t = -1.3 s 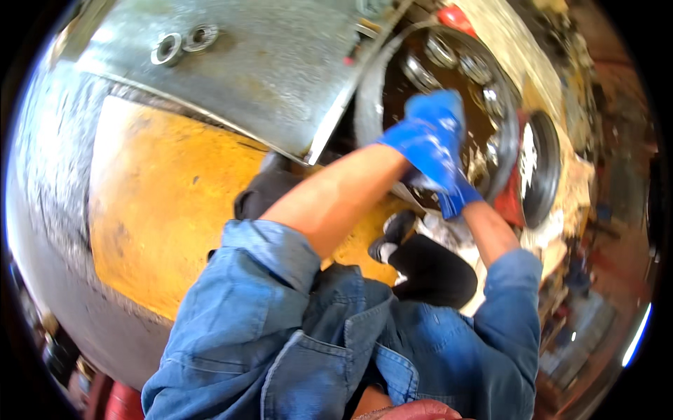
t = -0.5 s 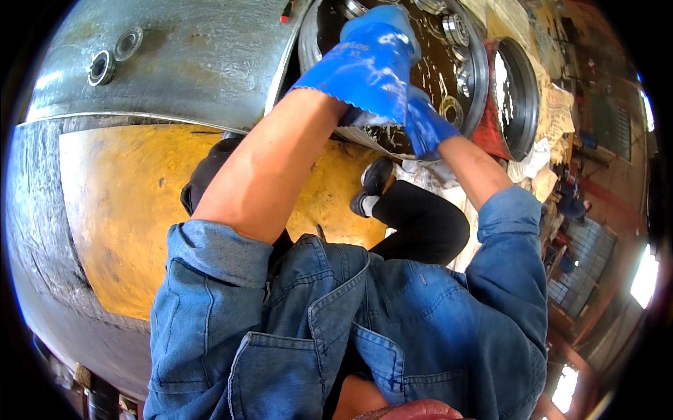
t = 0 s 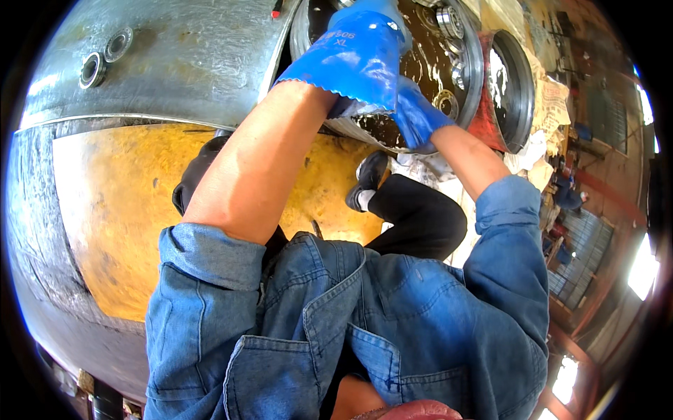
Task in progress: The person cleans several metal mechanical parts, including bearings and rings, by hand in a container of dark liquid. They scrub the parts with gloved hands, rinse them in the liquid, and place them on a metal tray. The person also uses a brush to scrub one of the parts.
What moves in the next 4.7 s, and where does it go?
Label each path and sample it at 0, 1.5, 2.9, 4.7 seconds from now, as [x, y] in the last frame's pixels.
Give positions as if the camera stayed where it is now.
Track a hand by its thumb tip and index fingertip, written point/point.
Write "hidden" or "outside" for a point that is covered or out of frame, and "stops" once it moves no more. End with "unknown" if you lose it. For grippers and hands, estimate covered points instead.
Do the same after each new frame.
right hand: [373, 93]/[374, 90] [383, 99]/[385, 91] stops

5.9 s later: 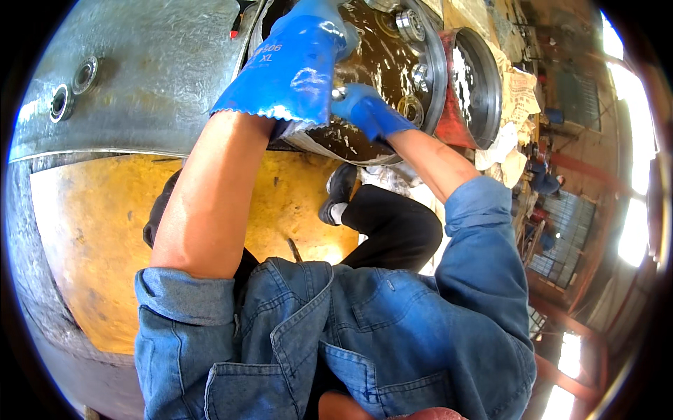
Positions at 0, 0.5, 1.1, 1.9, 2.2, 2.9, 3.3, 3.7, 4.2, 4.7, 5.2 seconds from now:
large spherical roller bearing: [338, 92] hidden hidden hidden [343, 94] [385, 88] [394, 86] [388, 86] [387, 81] [373, 87] [373, 91]
right hand: [331, 108]/[342, 99] [338, 107]/[342, 101] [339, 108]/[338, 102] [341, 113]/[339, 108] [336, 110]/[343, 106] [394, 114]/[399, 97] [401, 111]/[408, 93] [404, 108]/[408, 92] [407, 104]/[408, 87] [430, 91]/[411, 88] [408, 93]/[392, 83]

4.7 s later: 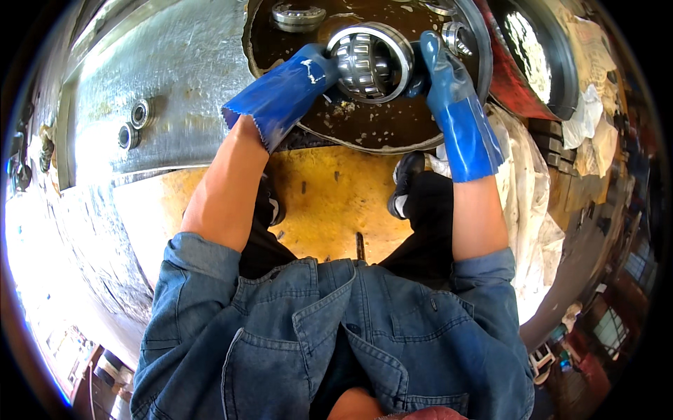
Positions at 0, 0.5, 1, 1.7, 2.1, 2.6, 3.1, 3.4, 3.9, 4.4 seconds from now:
large spherical roller bearing: [369, 63] [378, 68] [379, 66] [371, 77] [370, 84] [377, 79] [381, 73] [380, 73] [379, 73] [375, 76]
left hand: [338, 52]/[330, 56] [347, 64]/[337, 69] [341, 69]/[331, 77] [348, 71]/[336, 77] [347, 82]/[332, 92] [352, 71]/[345, 78] [381, 57]/[372, 58] [381, 68]/[358, 59] [365, 59]/[374, 56] [380, 84]/[366, 70]
right hand: [423, 45]/[413, 50] [417, 57]/[399, 52] [413, 66]/[406, 64] [384, 58]/[377, 51] [388, 60]/[390, 65] [398, 49]/[405, 67] [401, 56]/[398, 46] [404, 56]/[401, 54] [399, 58]/[401, 49] [403, 65]/[405, 52]

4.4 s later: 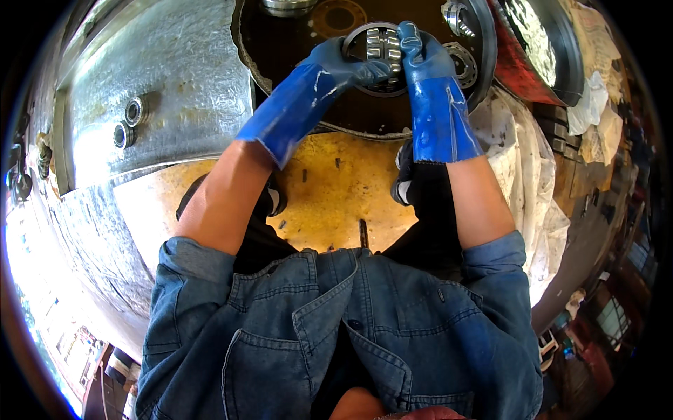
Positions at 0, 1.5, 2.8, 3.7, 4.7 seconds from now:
large spherical roller bearing: [380, 59] [338, 34] hidden hidden [331, 68]
paintbrush with red-tipped black handle: hidden [209, 35] [230, 23] [193, 76] [393, 46]
left hand: [385, 67]/[370, 53] [331, 54]/[345, 55] unknown
right hand: [410, 48]/[412, 34] [419, 56]/[421, 54] [240, 55]/[242, 47] [210, 72]/[212, 61] [406, 29]/[403, 36]

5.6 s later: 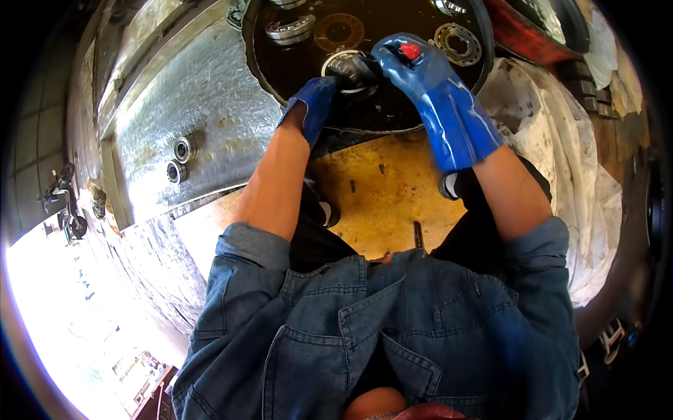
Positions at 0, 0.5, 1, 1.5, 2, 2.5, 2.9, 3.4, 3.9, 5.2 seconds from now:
large spherical roller bearing: [349, 75] [349, 73] [338, 70] [338, 67] [338, 68] [346, 73] [342, 70] [347, 75] [363, 85] [354, 90]
paintbrush with red-tipped black handle: [376, 63] [371, 48] [376, 47] [359, 57] [371, 52] [366, 50] [372, 56] [377, 55] [384, 56] [374, 79]
left hand: [341, 85]/[350, 93] [340, 91]/[342, 90] [337, 95]/[341, 86] [329, 86]/[333, 91] [333, 94]/[334, 87] [332, 81]/[321, 83] [330, 81]/[342, 86] [334, 82]/[325, 74] [349, 83]/[349, 69] [351, 71]/[335, 80]
right hand: [380, 55]/[381, 51] [382, 40]/[382, 35] [380, 35]/[383, 38] [374, 46]/[376, 48] [381, 37]/[380, 34] [386, 27]/[383, 30] [390, 40]/[385, 36] [390, 34]/[387, 34] [386, 47]/[386, 43] [368, 70]/[369, 68]

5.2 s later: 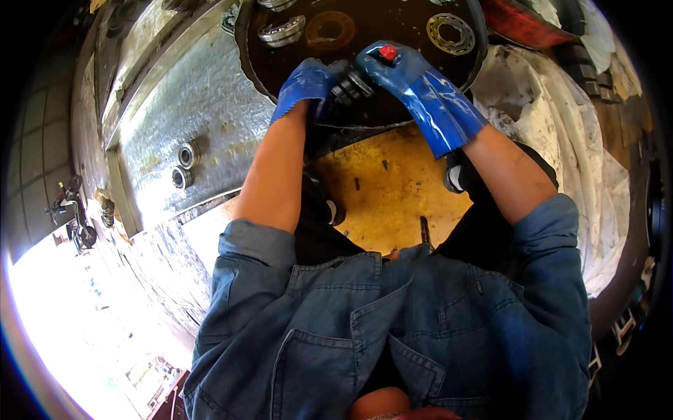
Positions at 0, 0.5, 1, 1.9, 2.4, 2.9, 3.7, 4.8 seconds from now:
large spherical roller bearing: [349, 86] [348, 90] [347, 94] [372, 83] [349, 83] [346, 68] [326, 65] [331, 51]
paintbrush with red-tipped black handle: [367, 73] [373, 75] [366, 69] [387, 58] [376, 64] [386, 50] [372, 33] [377, 18]
left hand: [344, 68]/[330, 78] [346, 73]/[340, 82] [338, 79]/[337, 79] [368, 84]/[350, 74] [341, 86]/[331, 78] [332, 69]/[337, 69] [304, 74]/[314, 71] [313, 72]/[322, 69]
right hand: [361, 65]/[362, 63] [374, 54]/[374, 56] [382, 39]/[384, 46] [386, 39]/[390, 49] [377, 47]/[380, 53] [394, 32]/[397, 39] [383, 7]/[384, 11] [392, 3]/[388, 4]

